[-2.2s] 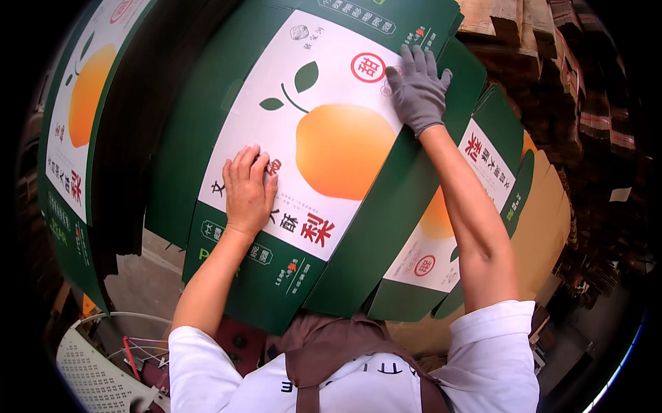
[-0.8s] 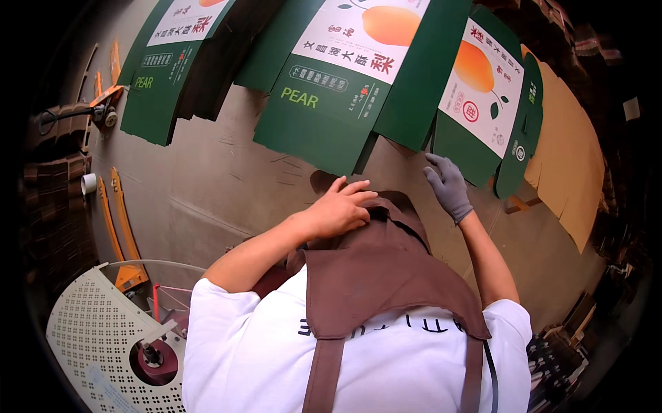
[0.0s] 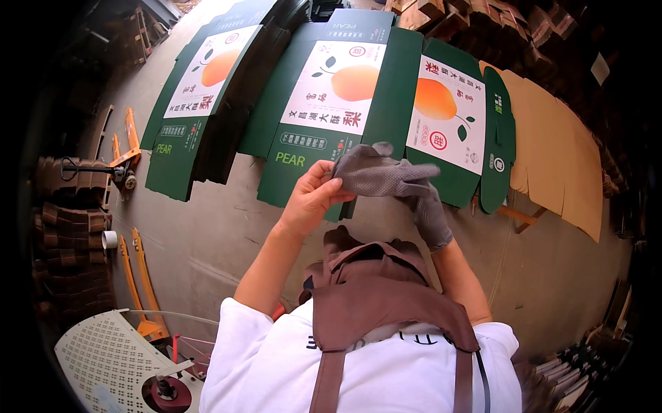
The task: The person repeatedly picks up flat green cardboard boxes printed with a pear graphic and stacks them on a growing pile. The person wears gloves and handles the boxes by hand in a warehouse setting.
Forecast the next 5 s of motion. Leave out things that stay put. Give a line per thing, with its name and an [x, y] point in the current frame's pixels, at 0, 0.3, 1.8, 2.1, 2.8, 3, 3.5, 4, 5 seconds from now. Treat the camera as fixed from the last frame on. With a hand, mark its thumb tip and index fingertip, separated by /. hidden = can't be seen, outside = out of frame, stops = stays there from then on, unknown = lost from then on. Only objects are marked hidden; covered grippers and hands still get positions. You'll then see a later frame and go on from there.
green cardboard box blank with PEAR lettering: [205, 74] [205, 74] [205, 74] [205, 74] [205, 74] [205, 74] [205, 74] [205, 74] [209, 89]
left hand: [338, 179]/[342, 170] [345, 186]/[348, 175] [362, 188]/[371, 182] [360, 182]/[386, 186] [305, 146]/[327, 131] [281, 133]/[294, 117] [310, 130]/[301, 113] [290, 129]/[277, 103] [202, 166]/[199, 159]
right hand: [413, 180]/[405, 167] [378, 171]/[376, 178] [363, 235]/[365, 232] [366, 247]/[366, 241] [335, 229]/[339, 226] [308, 216]/[313, 213] [283, 166]/[299, 162] [252, 188]/[261, 184] [238, 66]/[240, 79]

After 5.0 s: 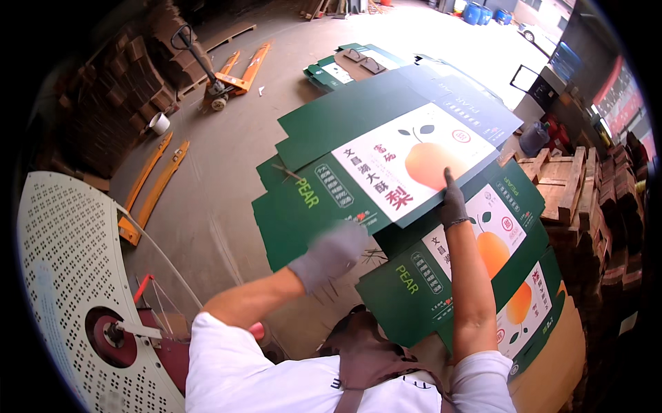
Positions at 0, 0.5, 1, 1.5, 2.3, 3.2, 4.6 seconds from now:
green cardboard box blank with PEAR lettering: [403, 157] [445, 148] [479, 246] [472, 237] [484, 235] stops
green pear box blank with brown back: [553, 367] [553, 367] [553, 367] [553, 367] [547, 370] [547, 366] [512, 308]
left hand: [354, 239]/[356, 230] [289, 262]/[291, 253] [374, 317]/[375, 317] [364, 312]/[363, 311] [476, 395]/[487, 390] [484, 400]/[488, 389] [458, 343]/[451, 347]
right hand: [444, 168]/[428, 172] [483, 198]/[473, 193] [496, 273]/[496, 271] [485, 262]/[482, 271] [518, 402]/[514, 405] [523, 396]/[519, 398] [528, 266]/[529, 260]

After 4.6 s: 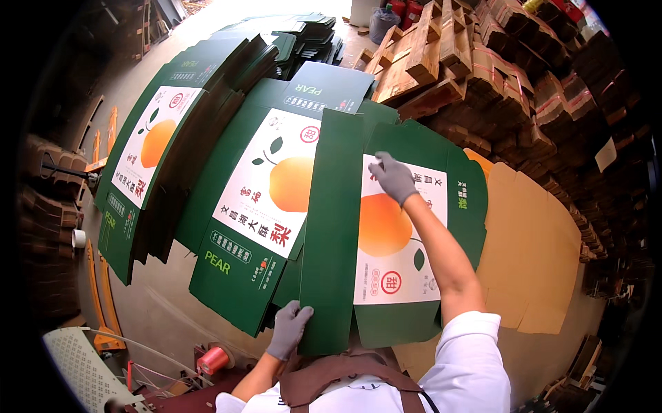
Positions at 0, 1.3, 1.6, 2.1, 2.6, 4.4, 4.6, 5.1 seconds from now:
green pear box blank with brown back: [388, 227] [375, 232] [379, 229] [385, 227] [390, 228] [380, 213] stops
left hand: [310, 308]/[307, 315] [296, 284]/[292, 269] [297, 285]/[294, 269] [298, 286]/[297, 268] [298, 287]/[300, 269] [296, 292]/[299, 273] [296, 291]/[298, 273] [319, 235]/[321, 214]
right hand: [372, 168]/[379, 158] [422, 124]/[423, 128] [422, 119]/[424, 121] [426, 120]/[429, 120] [429, 122]/[432, 119] [411, 133]/[415, 138] [410, 133]/[417, 138] [405, 130]/[413, 136]

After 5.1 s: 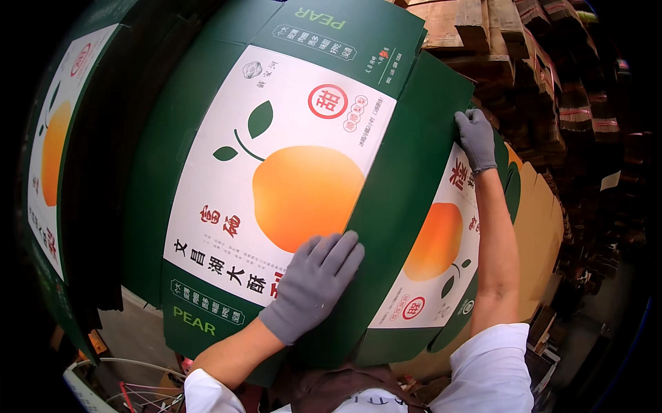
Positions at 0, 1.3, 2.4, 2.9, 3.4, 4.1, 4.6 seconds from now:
green cardboard box blank with PEAR lettering: [52, 155] [52, 155] [52, 155] [52, 155] [52, 155] [49, 164] [54, 248]
left hand: [343, 278]/[351, 252] [394, 217]/[403, 186] [342, 317]/[349, 282] [332, 315]/[339, 282] [88, 227]/[69, 206] [97, 303]/[80, 285] [128, 375]/[122, 360]
right hand: [459, 113]/[463, 121] [354, 116]/[359, 94] [306, 217]/[305, 174] [366, 85]/[378, 60] [281, 271]/[288, 232] [93, 259]/[105, 263] [149, 324]/[156, 321]

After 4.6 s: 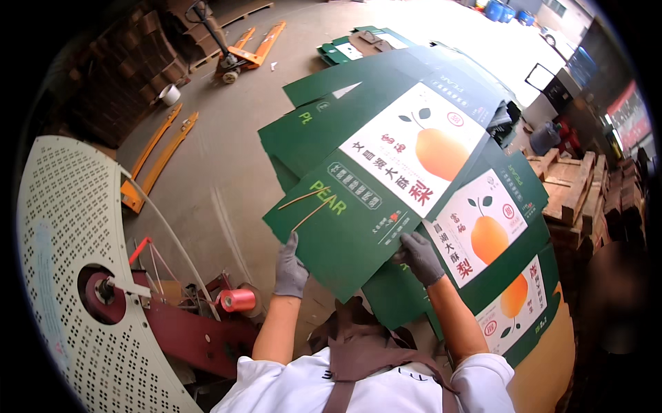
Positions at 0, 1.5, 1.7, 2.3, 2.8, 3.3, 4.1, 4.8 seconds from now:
green cardboard box blank with PEAR lettering: [409, 145] [479, 222] stops
green pear box blank with brown back: [543, 367] [543, 367] [543, 367] [543, 367] [537, 388] [536, 387] [577, 368] [525, 315]
left hand: [292, 235]/[293, 225] [370, 223]/[388, 222] [374, 222]/[395, 220] [462, 265]/[484, 266] [481, 391]/[492, 386] [480, 380]/[492, 379] [532, 348]/[526, 354] [461, 322]/[457, 323]
right hand: [411, 224]/[402, 229] [371, 305]/[385, 301] [377, 299]/[388, 299] [396, 347]/[400, 347] [504, 403]/[500, 404] [504, 407]/[498, 409] [547, 404]/[558, 398] [532, 284]/[532, 281]

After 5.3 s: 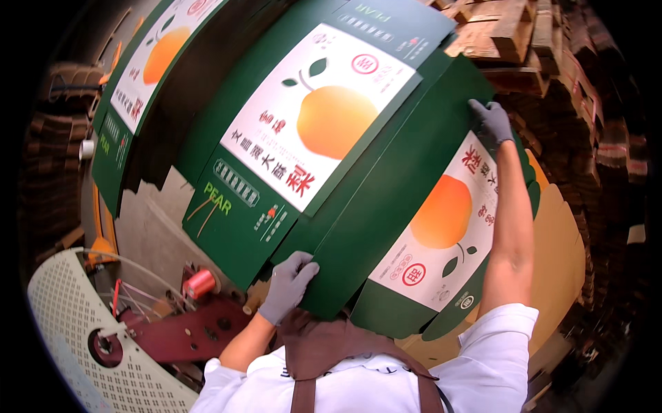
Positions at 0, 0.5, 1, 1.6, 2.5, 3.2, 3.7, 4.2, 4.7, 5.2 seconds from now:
green pear box blank with brown back: [434, 212] [417, 211] [426, 209] [427, 209] [426, 187] [426, 185] stops
left hand: [315, 266]/[312, 265] [304, 246]/[300, 230] [304, 245]/[308, 225] [303, 246]/[309, 224] [304, 248]/[312, 226] [305, 250]/[310, 229] [305, 250]/[310, 228] [305, 250]/[310, 228] [357, 175]/[364, 152] [388, 142]/[395, 120]
right hand: [470, 101]/[477, 110] [488, 93]/[493, 90] [493, 93]/[500, 94] [491, 94]/[500, 95] [479, 100]/[493, 94] [470, 97]/[485, 92] [470, 95]/[485, 88] stops

